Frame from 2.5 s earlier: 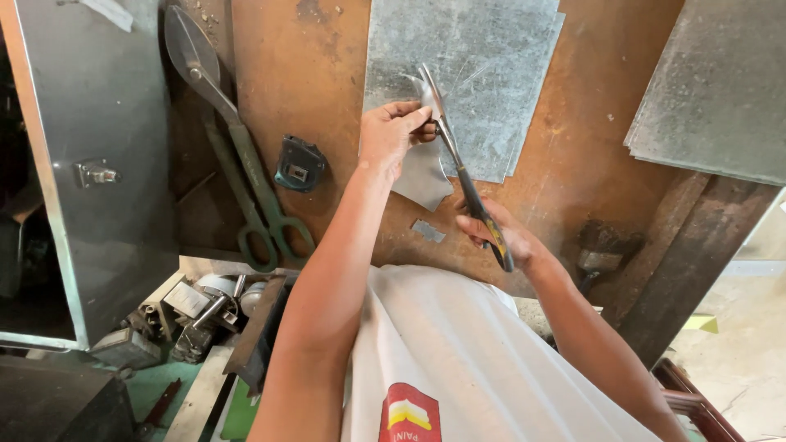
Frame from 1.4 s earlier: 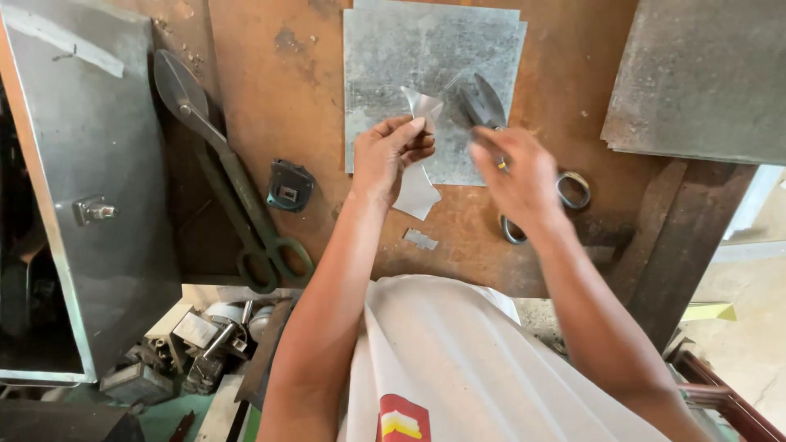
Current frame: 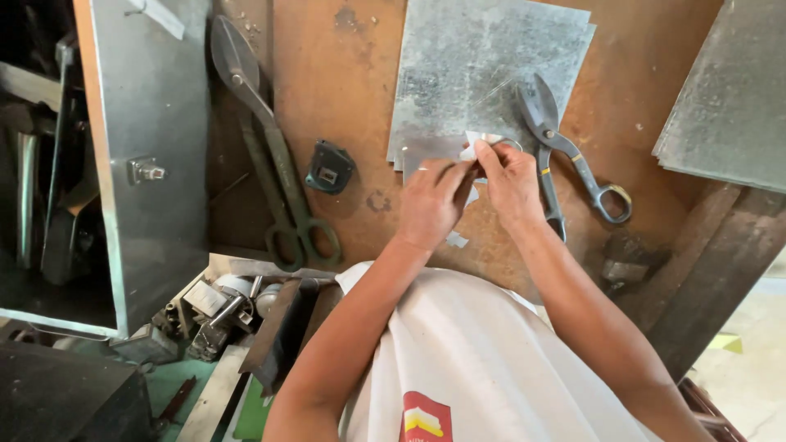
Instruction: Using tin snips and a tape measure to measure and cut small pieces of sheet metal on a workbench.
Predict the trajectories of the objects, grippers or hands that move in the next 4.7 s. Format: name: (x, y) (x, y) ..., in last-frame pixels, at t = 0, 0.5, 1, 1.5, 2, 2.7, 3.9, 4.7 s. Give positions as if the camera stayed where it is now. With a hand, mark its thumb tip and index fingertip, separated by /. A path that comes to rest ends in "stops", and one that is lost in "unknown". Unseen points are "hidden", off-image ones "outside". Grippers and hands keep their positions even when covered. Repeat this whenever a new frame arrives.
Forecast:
tin snips with yellow-marked handles: (555, 150) (555, 150) (555, 150) (555, 150) (555, 150) (555, 150) (559, 157) (533, 128)
black tape measure with yellow blade: (329, 168) (390, 176) (405, 177) (429, 170) (455, 179) (456, 182) (369, 142) (369, 142)
small sheet metal piece: (479, 145) (428, 141) (572, 53) (502, 108) (493, 100) (489, 98) (456, 86) (466, 27)
left hand: (458, 179)/(456, 159) (398, 190)/(377, 146) (417, 184)/(413, 159) (438, 159)/(434, 142) (468, 162)/(455, 146) (471, 163)/(454, 149) (450, 94)/(448, 95) (452, 15)/(456, 19)
right hand: (479, 148)/(466, 151) (432, 157)/(421, 150) (553, 68)/(549, 70) (491, 113)/(488, 113) (489, 104)/(485, 109) (488, 104)/(486, 111) (564, 215)/(596, 179) (534, 180)/(534, 181)

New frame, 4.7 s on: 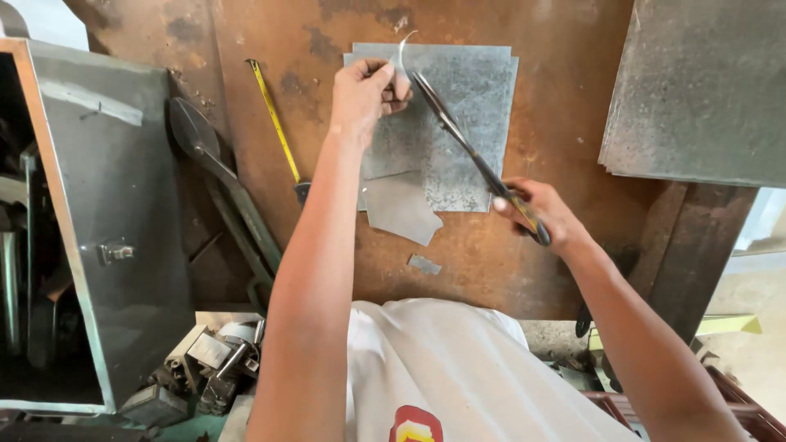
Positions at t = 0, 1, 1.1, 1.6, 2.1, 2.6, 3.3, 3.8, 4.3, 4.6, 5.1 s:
tin snips with yellow-marked handles: (479, 160) (427, 50) (425, 48) (425, 79) (450, 176) (443, 178) (439, 179) (437, 173) (434, 171) (477, 162) (491, 181)
small sheet metal piece: (402, 76) (381, 14) (382, 12) (365, 8) (402, 102) (407, 119) (407, 121) (407, 124) (403, 119) (424, 120) (406, 79)
left hand: (386, 68)/(391, 70) outside/(380, 5) outside/(380, 6) (355, 6)/(361, 9) (389, 103)/(393, 105) (397, 118)/(400, 122) (399, 121)/(402, 123) (399, 124)/(402, 126) (395, 119)/(397, 121) (408, 106)/(413, 111) (397, 87)/(400, 91)
right hand: (490, 207)/(495, 205) (443, 115)/(433, 118) (444, 122)/(433, 119) (435, 140)/(438, 144) (464, 234)/(454, 233) (453, 233)/(446, 226) (448, 237)/(441, 223) (443, 228)/(439, 217) (443, 227)/(445, 220) (477, 228)/(484, 212) (488, 236)/(494, 226)

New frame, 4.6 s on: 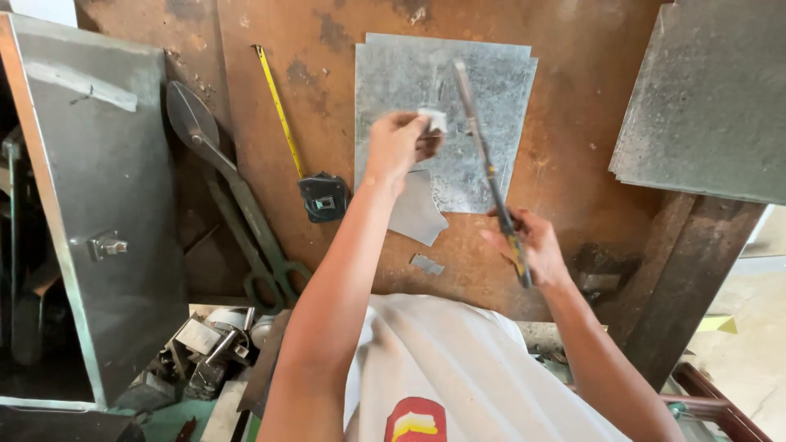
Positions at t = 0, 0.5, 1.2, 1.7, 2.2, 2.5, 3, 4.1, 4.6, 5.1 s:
tin snips with yellow-marked handles: (490, 172) (502, 191) (536, 184) (520, 186) stops
black tape measure with yellow blade: (324, 198) (324, 198) (324, 198) (324, 198) (332, 206) (340, 204) (411, 220) (425, 219) (426, 220) (360, 195)
small sheet metal piece: (432, 120) (418, 78) (409, 145) (415, 194) (387, 188) (407, 172) (449, 134) (429, 149) stops
left hand: (417, 105)/(421, 110) (409, 87)/(412, 90) (403, 155)/(395, 137) (404, 212)/(406, 193) (357, 207)/(294, 185) (360, 211)/(307, 178) (425, 235)/(395, 181) (438, 238)/(409, 179) (439, 239)/(410, 181) (389, 212)/(361, 180)
right hand: (482, 235)/(490, 218) (493, 244)/(498, 232) (522, 237)/(560, 220) (440, 185)/(432, 186) (387, 201)/(383, 178) (405, 183)/(410, 169) (446, 151)/(449, 142) (431, 162)/(441, 157) (431, 160)/(442, 156) (436, 154)/(440, 153)

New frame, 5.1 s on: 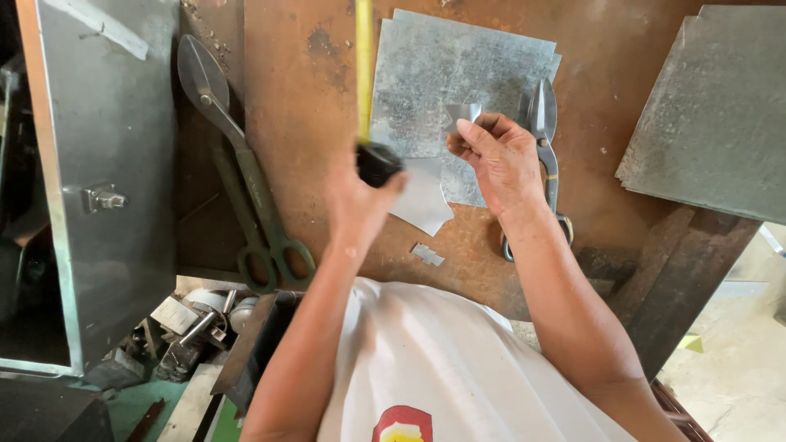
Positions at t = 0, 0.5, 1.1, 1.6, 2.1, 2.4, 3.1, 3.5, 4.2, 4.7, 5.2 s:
tin snips with yellow-marked handles: (548, 166) (548, 166) (548, 173) (502, 147) (477, 127) (479, 124) (480, 125) (479, 126) (574, 128) (579, 108) (579, 108)
black tape measure with yellow blade: (378, 165) (329, 164) (329, 164) (329, 164) (329, 164) (329, 164) (329, 164) (329, 164) (329, 164) (329, 164) (331, 158)
small sheet metal piece: (464, 115) (459, 139) (441, 74) (425, 43) (432, 48) (436, 51) (441, 55) (441, 56) (454, 17) (453, 124) (459, 155)
left hand: (411, 183)/(383, 148) (447, 141)/(454, 126) (443, 77)/(441, 71) (419, 38)/(418, 35) (424, 40)/(421, 37) (428, 43)/(425, 41) (431, 46)/(431, 44) (432, 46)/(431, 43) (452, 19)/(451, 6) (449, 122)/(447, 98) (356, 165)/(305, 125)
right hand: (469, 127)/(473, 126) (477, 140)/(460, 147) (529, 240)/(569, 211) (496, 220)/(490, 198) (490, 177)/(470, 177) (487, 176)/(471, 174) (485, 178)/(473, 169) (472, 190)/(472, 176) (532, 180)/(559, 178) (523, 159)/(535, 153) (469, 150)/(460, 147)

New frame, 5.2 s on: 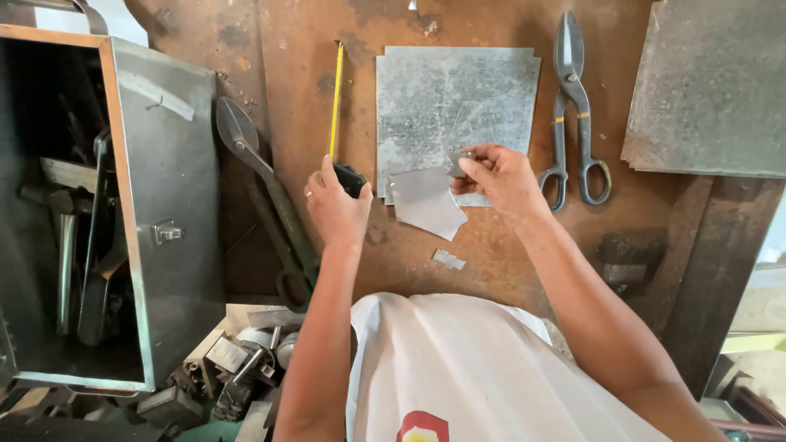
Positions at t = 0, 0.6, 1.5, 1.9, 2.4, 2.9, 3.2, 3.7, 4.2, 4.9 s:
black tape measure with yellow blade: (348, 182) (450, 197) (451, 197) (431, 188) (338, 185) (338, 181) stops
small sheet metal piece: (459, 165) (476, 140) (475, 136) (486, 131) (478, 134) (457, 118) (455, 119) (449, 116) (441, 111) (431, 134)
left hand: (369, 186)/(322, 156) (458, 200)/(448, 158) (461, 205)/(450, 163) (447, 200)/(431, 159) (360, 185)/(313, 163) (363, 182)/(314, 161) (362, 181)/(315, 160) (436, 129)/(435, 111) (442, 125)/(443, 123) (440, 140)/(436, 137)
right hand: (467, 158)/(459, 157) (486, 133)/(484, 135) (483, 128)/(482, 133) (493, 123)/(491, 123) (482, 139)/(489, 120) (464, 124)/(472, 121) (461, 126)/(470, 125) (458, 127)/(459, 121) (458, 124)/(457, 122) (449, 129)/(451, 130)

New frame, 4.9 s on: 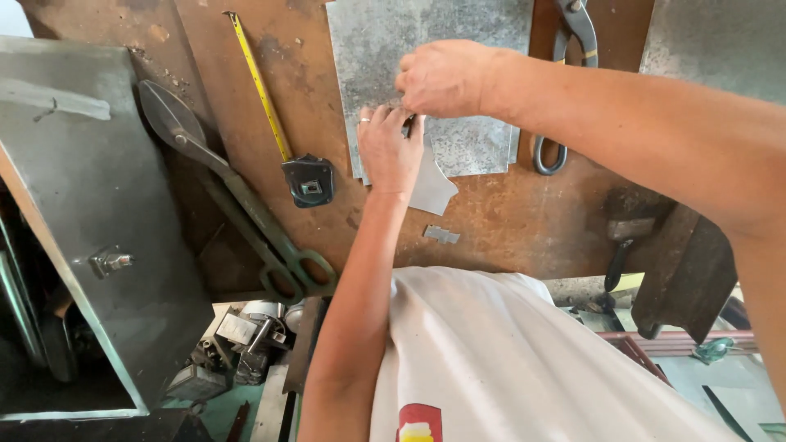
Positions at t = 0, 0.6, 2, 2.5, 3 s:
small sheet metal piece: (408, 110) (412, 99) (448, 99) (457, 88) (452, 90)
left hand: (419, 116)/(413, 113) (414, 100)/(405, 98) (442, 104)/(465, 96) (451, 99)/(467, 102) (447, 99)/(468, 103)
right hand: (428, 102)/(430, 102) (433, 94)/(432, 96) (447, 92)/(460, 91) (458, 90)/(469, 93) (452, 86)/(471, 86)

